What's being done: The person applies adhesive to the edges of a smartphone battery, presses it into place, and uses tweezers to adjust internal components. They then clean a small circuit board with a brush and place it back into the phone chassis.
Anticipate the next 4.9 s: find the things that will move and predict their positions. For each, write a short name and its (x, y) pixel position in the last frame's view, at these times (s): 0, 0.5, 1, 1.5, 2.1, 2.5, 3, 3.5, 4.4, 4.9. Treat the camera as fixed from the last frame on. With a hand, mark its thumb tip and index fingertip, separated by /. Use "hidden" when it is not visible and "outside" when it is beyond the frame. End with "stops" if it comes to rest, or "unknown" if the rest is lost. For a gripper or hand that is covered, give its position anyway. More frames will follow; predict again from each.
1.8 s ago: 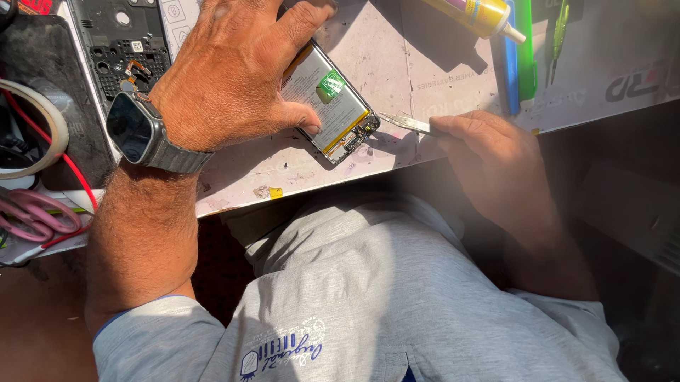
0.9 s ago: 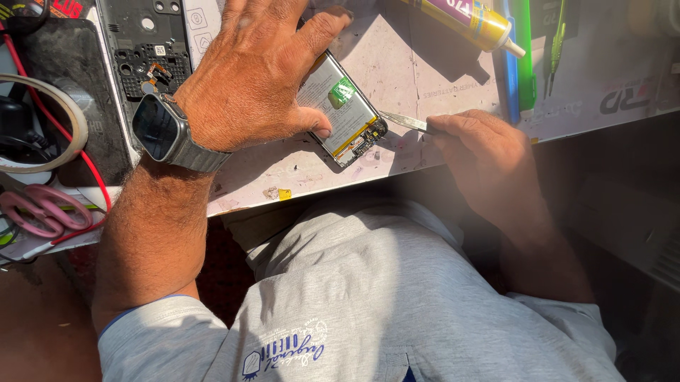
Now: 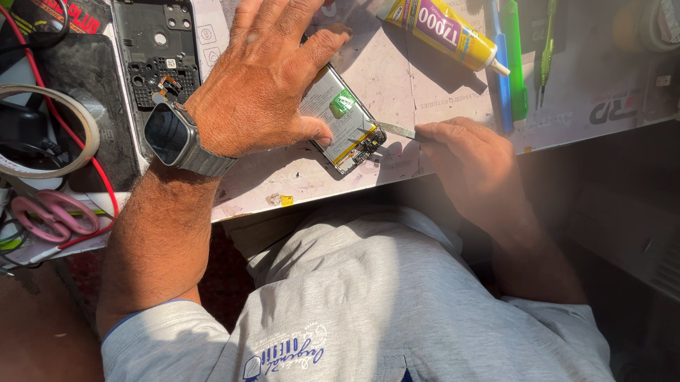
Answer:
opened smartphone with exposed battery: (324, 103) (324, 103) (325, 98) (341, 89) stops
metal tweezers: (405, 133) (403, 136) (447, 104) (434, 84) stops
yellow adhesive tube: (440, 28) (440, 28) (440, 28) outside outside outside outside outside (508, 83) (558, 43)
small white tube cap: (500, 69) (500, 69) (500, 69) (450, 34) outside outside outside outside (451, 22) (438, 68)
left hand: (325, 143)/(341, 39) (325, 142)/(340, 38) (328, 135)/(340, 34) (352, 70)/(348, 18) (390, 11)/outside (378, 11)/outside outside/(358, 2) (369, 16)/outside (428, 5)/(430, 13) (405, 24)/outside
right hand: (426, 152)/(423, 130) (420, 155)/(420, 134) (457, 119)/(465, 108) (474, 22)/outside outside outside outside outside (510, 79)/(492, 52) (560, 38)/(557, 3)

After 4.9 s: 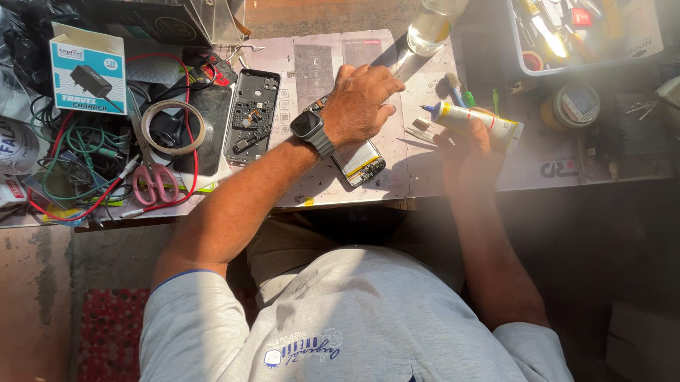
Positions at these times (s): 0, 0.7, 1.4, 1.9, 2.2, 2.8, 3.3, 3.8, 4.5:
opened smartphone with exposed battery: (351, 154) (344, 133) (346, 138) (342, 151) (343, 152) (330, 152) (336, 152) stops
yellow adhesive tube: (476, 123) (438, 130) (447, 133) (438, 148) (440, 151) (443, 153) (442, 153) (428, 154) (431, 164)
left hand: (393, 112)/(400, 92) (354, 187)/(324, 117) (352, 188)/(334, 106) (353, 186)/(350, 131) (343, 181)/(348, 167) (355, 201)/(355, 186) (351, 205)/(351, 178) (348, 206)/(354, 176) (349, 207)/(355, 173)
right hand: (475, 119)/(473, 108) (418, 127)/(428, 107) (439, 133)/(443, 116) (427, 150)/(427, 140) (432, 154)/(431, 145) (433, 153)/(433, 144) (426, 155)/(431, 143) (412, 161)/(427, 139) (411, 162)/(423, 148)

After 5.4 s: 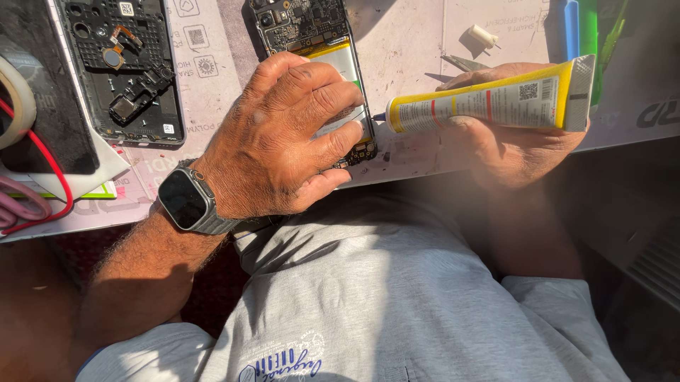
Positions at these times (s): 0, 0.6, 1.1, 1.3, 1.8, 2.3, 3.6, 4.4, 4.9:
opened smartphone with exposed battery: (319, 66) (330, 73) (325, 79) (324, 80) (321, 80) (327, 78) (334, 80) (340, 79) (403, 85)
yellow adhesive tube: (489, 103) (491, 95) (495, 93) (495, 93) (487, 89) (484, 98) (479, 121) (484, 127) outside
left hand: (341, 187)/(355, 131) (342, 188)/(357, 132) (342, 189)/(354, 135) (344, 186)/(354, 135) (343, 184)/(353, 135) (342, 184)/(354, 132) (343, 177)/(350, 130) (340, 175)/(351, 127) (370, 174)/(394, 94)
right hand: (460, 108)/(492, 78) (462, 108)/(487, 81) (463, 103)/(487, 75) (464, 104)/(486, 77) (449, 100)/(476, 78) (448, 116)/(481, 85) (439, 130)/(470, 105) (453, 135)/(487, 108) outside

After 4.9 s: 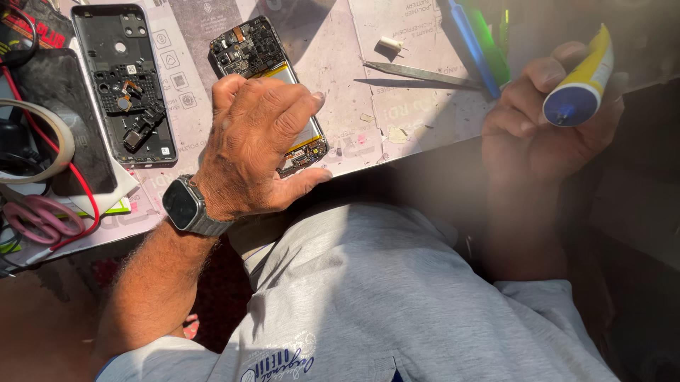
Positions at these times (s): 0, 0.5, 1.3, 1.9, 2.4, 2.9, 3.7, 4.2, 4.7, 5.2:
yellow adhesive tube: (582, 83) (572, 53) (493, 69) (469, 77) (472, 80) (536, 93) (552, 131) (553, 123) (501, 88) outside
small white tube cap: (390, 46) (404, 67) (441, 121) (413, 124) (412, 128) (402, 124) (413, 122) (399, 111) (405, 113) (441, 60)
left hand: (327, 172)/(319, 102) (390, 16)/(395, 21) (458, 133)/(442, 114) (423, 132)/(417, 114) (420, 134)/(416, 119) (413, 131)/(406, 117) (415, 125)/(411, 123) (396, 119)/(393, 123) (403, 125)/(396, 119) (395, 126)/(373, 79)
right hand: (619, 91)/(581, 69) (600, 72)/(560, 37) (522, 63)/(466, 52) (498, 60)/(441, 51) (501, 63)/(446, 47) (525, 111)/(501, 66) (495, 139)/(519, 72) (505, 128)/(520, 64) (466, 95)/(468, 58) (527, 18)/outside

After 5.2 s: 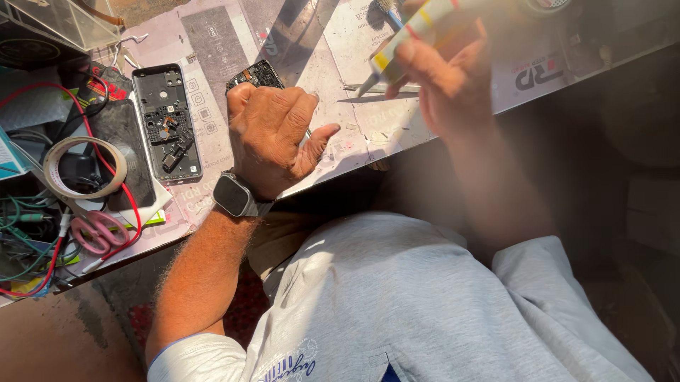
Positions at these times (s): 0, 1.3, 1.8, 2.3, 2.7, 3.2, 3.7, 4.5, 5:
opened smartphone with exposed battery: (260, 85) (260, 85) (260, 85) (260, 85) (260, 85) (260, 85) (265, 134) (244, 104) (245, 104)
left hand: (337, 130)/(314, 100) (355, 119)/(358, 118) (318, 105)/(293, 84) (296, 157)/(280, 131) (293, 200)/(269, 165) (288, 210)/(248, 167) (256, 165)/(247, 145) (244, 124)/(256, 117) (267, 128)/(262, 107)
right hand: (411, 47)/(419, 12) (408, 5)/(391, 33) outside (391, 123)/(395, 103) (367, 143)/(351, 133) (344, 144)/(314, 118) (319, 135)/(289, 102) (309, 164)/(326, 95) (306, 138)/(308, 113)

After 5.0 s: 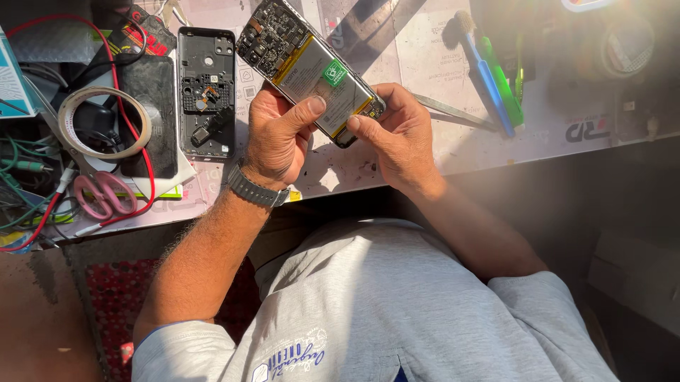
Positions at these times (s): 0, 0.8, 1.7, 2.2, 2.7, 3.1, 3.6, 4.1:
left hand: (317, 102)/(315, 77) (326, 117)/(313, 86) (322, 111)/(309, 81) stops
right hand: (356, 123)/(360, 97) (365, 113)/(359, 100) (374, 109)/(356, 102) stops

